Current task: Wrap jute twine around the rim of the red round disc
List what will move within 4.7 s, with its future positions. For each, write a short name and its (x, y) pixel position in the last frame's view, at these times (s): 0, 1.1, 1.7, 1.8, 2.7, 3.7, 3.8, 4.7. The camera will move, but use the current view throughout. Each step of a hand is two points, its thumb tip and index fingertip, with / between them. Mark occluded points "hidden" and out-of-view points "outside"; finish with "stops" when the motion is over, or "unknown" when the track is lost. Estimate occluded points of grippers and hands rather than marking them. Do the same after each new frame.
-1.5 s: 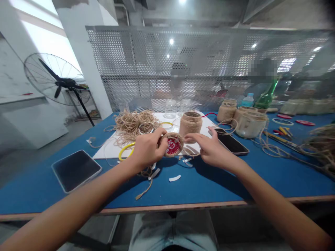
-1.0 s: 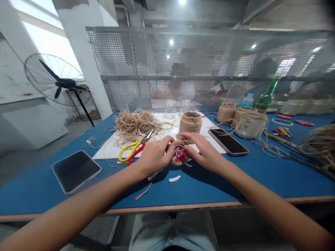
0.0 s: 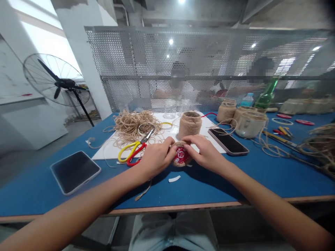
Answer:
left hand: (176, 147)/(172, 147) (178, 151)/(174, 153) (179, 150)/(173, 152) (179, 151)/(173, 150) (175, 148)/(173, 150) (178, 150)/(178, 150) (177, 148)/(176, 148) (177, 147)/(176, 146)
right hand: (186, 147)/(182, 143) (184, 149)/(180, 150) (185, 149)/(181, 152) (184, 149)/(181, 153) (185, 148)/(180, 148) (184, 149)/(181, 148) (185, 147)/(183, 147) (185, 148)/(180, 144)

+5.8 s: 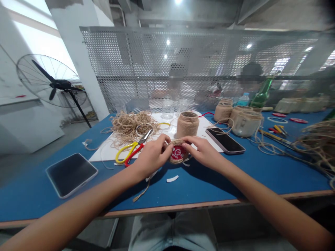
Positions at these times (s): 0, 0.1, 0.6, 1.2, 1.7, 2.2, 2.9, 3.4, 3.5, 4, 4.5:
red round disc with twine-wrapped rim: (177, 152) (179, 152) (179, 158) (176, 149) (179, 154) (180, 159) (180, 158) (179, 155) (178, 156) (180, 154) (181, 151)
left hand: (172, 146)/(171, 145) (172, 147)/(171, 145) (175, 151)/(174, 150) (170, 145)/(169, 144) (174, 150)/(173, 148) (177, 150)/(177, 148) (175, 147)/(177, 143) (173, 147)/(177, 145) (174, 147)/(179, 146) (175, 146)/(179, 139) (175, 147)/(178, 139)
right hand: (184, 145)/(178, 145) (184, 145)/(179, 146) (181, 148)/(176, 148) (186, 142)/(180, 135) (183, 147)/(179, 144) (182, 147)/(180, 148) (183, 147)/(181, 146) (184, 146)/(182, 146) (183, 147)/(181, 146) (185, 143)/(181, 146) (187, 141)/(184, 144)

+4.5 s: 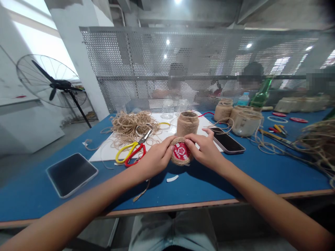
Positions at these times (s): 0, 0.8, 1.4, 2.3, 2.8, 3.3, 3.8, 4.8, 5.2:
left hand: (174, 147)/(178, 139) (176, 148)/(178, 136) (178, 151)/(177, 150) (177, 150)/(174, 153) (173, 147)/(171, 150) (174, 149)/(168, 154) (174, 148)/(171, 150) (175, 151)/(170, 153) (175, 150)/(170, 153)
right hand: (187, 141)/(184, 143) (186, 141)/(184, 142) (189, 136)/(187, 139) (188, 139)/(182, 139) (183, 145)/(178, 140) (186, 143)/(180, 143) (183, 147)/(179, 145) (182, 148)/(181, 138) (184, 144)/(182, 139)

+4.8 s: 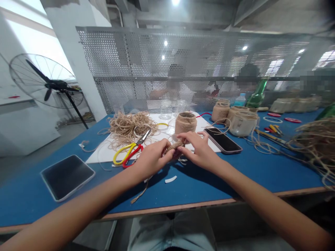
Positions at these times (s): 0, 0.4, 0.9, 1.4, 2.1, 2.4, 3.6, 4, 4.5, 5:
red round disc with twine-wrapped rim: (175, 149) (178, 145) (179, 156) (177, 155) (173, 149) (175, 154) (177, 157) (176, 157) (174, 152) (177, 155)
left hand: (172, 152)/(167, 153) (173, 150)/(167, 153) (174, 153)/(168, 153) (172, 151)/(169, 149) (167, 145)/(165, 148) (170, 150)/(169, 151) (173, 152)/(174, 143) (171, 150)/(172, 148) (168, 146)/(167, 145) (172, 150)/(172, 148)
right hand: (180, 148)/(178, 138) (182, 145)/(180, 140) (179, 149)/(182, 149) (180, 148)/(178, 149) (180, 149)/(181, 150) (181, 148)/(177, 139) (180, 149)/(180, 151) (182, 146)/(177, 147) (184, 145)/(179, 139) (180, 148)/(177, 144)

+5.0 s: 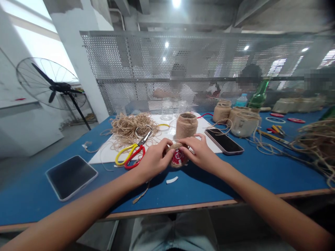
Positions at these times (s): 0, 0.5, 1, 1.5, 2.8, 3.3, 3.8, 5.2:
red round disc with twine-wrapped rim: (178, 155) (178, 159) (175, 155) (174, 153) (179, 158) (179, 156) (178, 159) (174, 150)
left hand: (173, 151)/(173, 149) (175, 153)/(175, 150) (170, 150)/(170, 145) (170, 148)/(171, 147) (176, 155)/(175, 151) (176, 153)/(175, 155) (175, 152)/(169, 159) (174, 150)/(172, 150)
right hand: (181, 149)/(178, 145) (181, 150)/(177, 151) (182, 149)/(180, 149) (183, 147)/(176, 143) (180, 151)/(176, 150) (182, 149)/(180, 150) (180, 150)/(180, 153) (183, 147)/(180, 147)

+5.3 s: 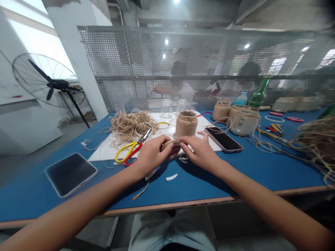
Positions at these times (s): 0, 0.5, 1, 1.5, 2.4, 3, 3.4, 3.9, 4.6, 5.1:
red round disc with twine-wrapped rim: (174, 149) (172, 148) (172, 147) (173, 150) (61, 76) (136, 124) (162, 140) (175, 148) (132, 125) (115, 105)
jute twine strand: (176, 142) (178, 138) (179, 138) (183, 139) (123, 88) (174, 85) (203, 96) (208, 100) (195, 101) (183, 104)
left hand: (172, 146)/(171, 146) (170, 141)/(170, 142) (168, 139)/(170, 139) (168, 138)/(171, 139) (72, 78)/(76, 77) unknown
right hand: (183, 145)/(178, 143) (186, 141)/(183, 143) (186, 141)/(185, 144) (183, 145)/(179, 145) (159, 110)/(160, 116) (192, 63)/(187, 78) (209, 65)/(205, 74) (211, 69)/(207, 79) (216, 101)/(217, 104) (211, 108)/(213, 112)

